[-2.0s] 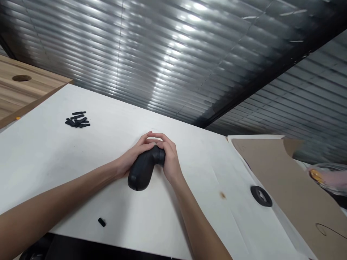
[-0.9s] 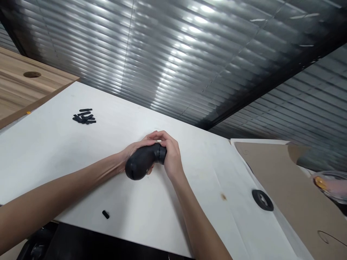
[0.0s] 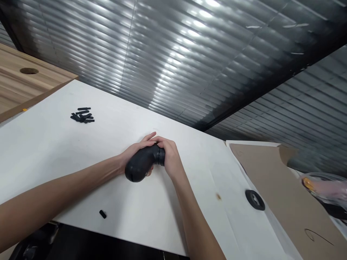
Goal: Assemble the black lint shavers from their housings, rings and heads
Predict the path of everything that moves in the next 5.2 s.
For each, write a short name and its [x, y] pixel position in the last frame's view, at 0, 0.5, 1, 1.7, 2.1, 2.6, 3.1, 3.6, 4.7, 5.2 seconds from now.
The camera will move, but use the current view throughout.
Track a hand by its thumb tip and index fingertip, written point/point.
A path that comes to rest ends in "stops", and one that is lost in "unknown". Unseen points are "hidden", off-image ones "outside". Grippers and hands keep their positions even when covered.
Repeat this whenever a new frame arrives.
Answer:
black lint shaver: [142, 162] [143, 162] [141, 159] [141, 152] [140, 145] [136, 144] [139, 147] [143, 151] [140, 154] [135, 153]
black shaver head ring: [162, 155] [160, 155] [160, 154] [158, 148] [156, 138] [165, 131] [156, 134] [159, 139] [154, 142] [150, 141]
left hand: [155, 142]/[154, 132] [155, 141]/[157, 133] [154, 141]/[156, 146] [153, 136]/[152, 140] [147, 130]/[151, 137] [144, 127]/[155, 132] [147, 129]/[152, 130] [154, 140]/[156, 132] [150, 133]/[148, 130] [150, 131]/[148, 124]
right hand: [159, 143]/[150, 147] [158, 143]/[154, 151] [158, 144]/[149, 141] [153, 137]/[146, 135] [150, 132]/[147, 134] [163, 121]/[158, 128] [160, 117]/[154, 126] [151, 122]/[140, 128] [152, 128]/[144, 133] [149, 130]/[147, 135]

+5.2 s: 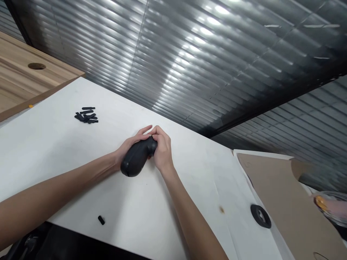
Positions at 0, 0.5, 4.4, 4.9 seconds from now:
right hand: [153, 134]/[150, 139] [154, 130]/[148, 131] unknown

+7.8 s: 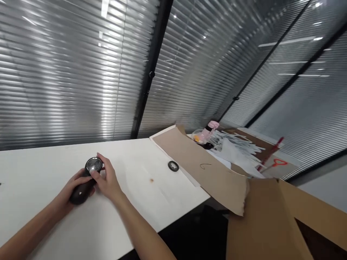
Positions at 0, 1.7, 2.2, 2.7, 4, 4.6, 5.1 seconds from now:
black lint shaver: [86, 182] [60, 186] [57, 181] [56, 178] [75, 165] [76, 166] [75, 169]
black shaver head ring: [173, 166] hidden [102, 158] [101, 162] hidden hidden hidden
left hand: [97, 176]/[96, 171] [94, 162]/[98, 163] [82, 160]/[84, 166] [62, 166]/[71, 167] [89, 172]/[78, 157] [69, 156]/[84, 158] [76, 165]/[83, 160]

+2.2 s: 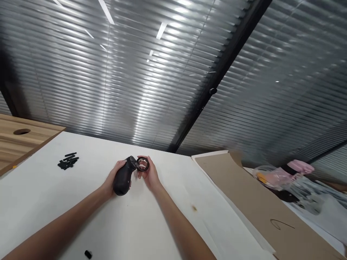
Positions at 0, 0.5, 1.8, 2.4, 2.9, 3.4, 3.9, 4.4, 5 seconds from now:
black lint shaver: [124, 176] [110, 172] [130, 166] [130, 168] [129, 170] [128, 171] [129, 170] [130, 171] [140, 186]
black shaver head ring: [143, 164] [142, 167] hidden hidden hidden hidden hidden hidden [133, 168]
left hand: [126, 160]/[126, 166] [111, 160]/[118, 164] [132, 174]/[125, 156] [119, 154]/[128, 159] [124, 164]/[128, 160] [124, 162]/[129, 160] [125, 162]/[129, 161] [124, 161]/[130, 162] [145, 209]/[140, 170]
right hand: [144, 154]/[136, 158] [146, 158]/[135, 161] [138, 164]/[140, 170] [133, 166]/[140, 170] [128, 172]/[139, 172] [127, 172]/[141, 174] [128, 172]/[140, 174] [133, 169]/[141, 174] [157, 163]/[148, 168]

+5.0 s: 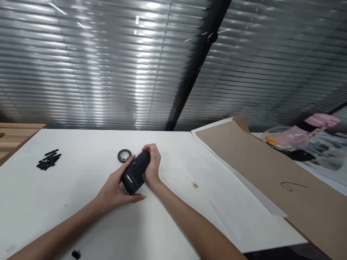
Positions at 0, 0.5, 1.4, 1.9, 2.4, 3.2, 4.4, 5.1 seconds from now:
black lint shaver: [136, 172] [137, 173] [129, 166] [132, 174] [131, 169] stops
dark translucent shaver housing cover: hidden hidden [151, 160] [160, 155] [163, 155] [156, 148] [154, 151] [145, 142]
left hand: [142, 195]/[134, 155] [143, 197]/[134, 155] [132, 177]/[130, 160] [130, 173]/[131, 164] [125, 165]/[128, 167] [123, 163]/[128, 168] stops
right hand: [151, 145]/[142, 152] [149, 142]/[140, 152] [161, 137]/[155, 153] [170, 138]/[165, 150] [178, 135]/[164, 149] [152, 139]/[154, 140] [151, 137]/[151, 139] [145, 143]/[148, 139]

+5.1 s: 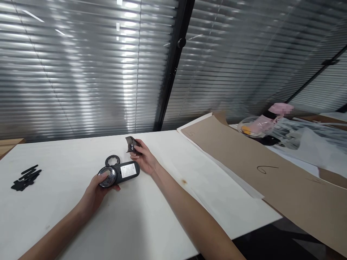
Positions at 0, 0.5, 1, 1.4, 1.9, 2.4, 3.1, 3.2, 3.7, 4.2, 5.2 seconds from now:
black lint shaver: [119, 173] [119, 173] [118, 173] [119, 173] [119, 174] [117, 171] [118, 167] stops
dark translucent shaver housing cover: [133, 145] [130, 144] [129, 148] [133, 147] [134, 149] [136, 151] [128, 158] [128, 158] [123, 159] [123, 162] [125, 162]
left hand: [110, 169]/[116, 175] [109, 168]/[116, 174] [109, 169]/[115, 175] [108, 168]/[115, 174] [108, 168]/[114, 175] [108, 166]/[112, 173] [105, 162]/[114, 160] [105, 162]/[114, 161] [102, 162]/[114, 161] [102, 161]/[113, 162] [103, 158]/[115, 161]
right hand: [132, 145]/[135, 142] [132, 151]/[134, 140] [134, 152]/[136, 145] [133, 151]/[137, 144] [134, 154]/[139, 148] [139, 139]/[140, 146] [122, 156]/[123, 154] [122, 157]/[123, 154] [121, 165]/[122, 151] [121, 162]/[120, 156] [121, 160]/[120, 158]

